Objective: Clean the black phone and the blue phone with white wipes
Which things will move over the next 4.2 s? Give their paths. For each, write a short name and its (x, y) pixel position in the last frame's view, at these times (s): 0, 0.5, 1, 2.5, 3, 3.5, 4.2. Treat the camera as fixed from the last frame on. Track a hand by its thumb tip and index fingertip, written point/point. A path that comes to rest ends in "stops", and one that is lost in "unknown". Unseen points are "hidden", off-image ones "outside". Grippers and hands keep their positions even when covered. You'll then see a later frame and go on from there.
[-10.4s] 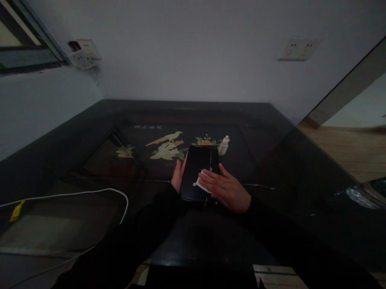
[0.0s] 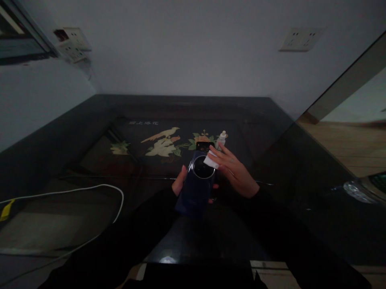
blue smartphone: (197, 184) (200, 184) (195, 183) (204, 202) (205, 197) (201, 186) (200, 186)
white wipe: (212, 160) (224, 155) (216, 164) (209, 171) (224, 161) (211, 161) (231, 147)
left hand: (186, 165)/(210, 170) (185, 167)/(212, 169) (182, 166)/(209, 169) (192, 175)/(219, 180) (191, 172)/(217, 174) (190, 166)/(210, 166) (185, 165)/(214, 170)
right hand: (218, 168)/(207, 156) (231, 158)/(220, 149) (219, 174)/(212, 159) (214, 173)/(208, 179) (226, 155)/(220, 159) (212, 168)/(204, 155) (234, 150)/(224, 142)

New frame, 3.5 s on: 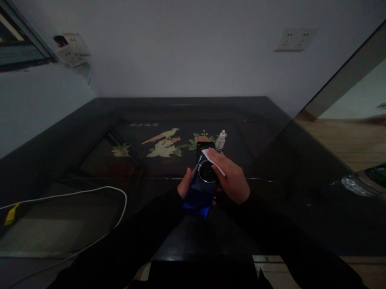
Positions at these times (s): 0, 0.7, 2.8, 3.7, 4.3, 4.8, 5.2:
blue smartphone: (202, 185) (201, 185) (194, 181) (197, 177) (198, 179) (199, 176) (201, 178)
white wipe: (212, 160) (231, 146) (193, 169) (194, 172) (221, 156) (230, 172) (226, 175)
left hand: (191, 165)/(211, 165) (186, 165)/(214, 169) (184, 160)/(197, 156) (187, 161)/(199, 157) (188, 176)/(199, 165) (197, 187)/(200, 162) (204, 192)/(202, 163)
right hand: (213, 166)/(204, 154) (233, 148)/(223, 141) (199, 178)/(188, 166) (199, 179)/(187, 169) (222, 162)/(215, 151) (225, 168)/(213, 161) (218, 171)/(210, 166)

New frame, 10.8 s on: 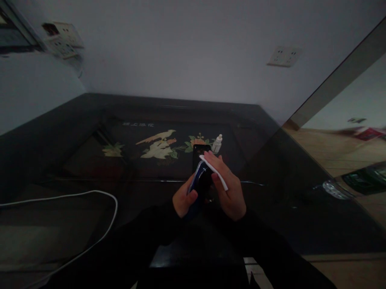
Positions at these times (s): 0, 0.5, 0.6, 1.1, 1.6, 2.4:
blue smartphone: (198, 186) (198, 187) (198, 187) (197, 196) (199, 191) (187, 177)
white wipe: (214, 171) (213, 176) (207, 185) (201, 200) (202, 210) (192, 221)
left hand: (193, 189)/(206, 171) (190, 181)/(211, 172) (189, 179)/(210, 172) (186, 164)/(206, 164) (183, 164)/(208, 164) (190, 170)/(187, 154)
right hand: (214, 174)/(205, 157) (211, 179)/(197, 168) (210, 179)/(195, 170) (204, 194)/(188, 185) (201, 207)/(185, 199) (189, 215)/(176, 209)

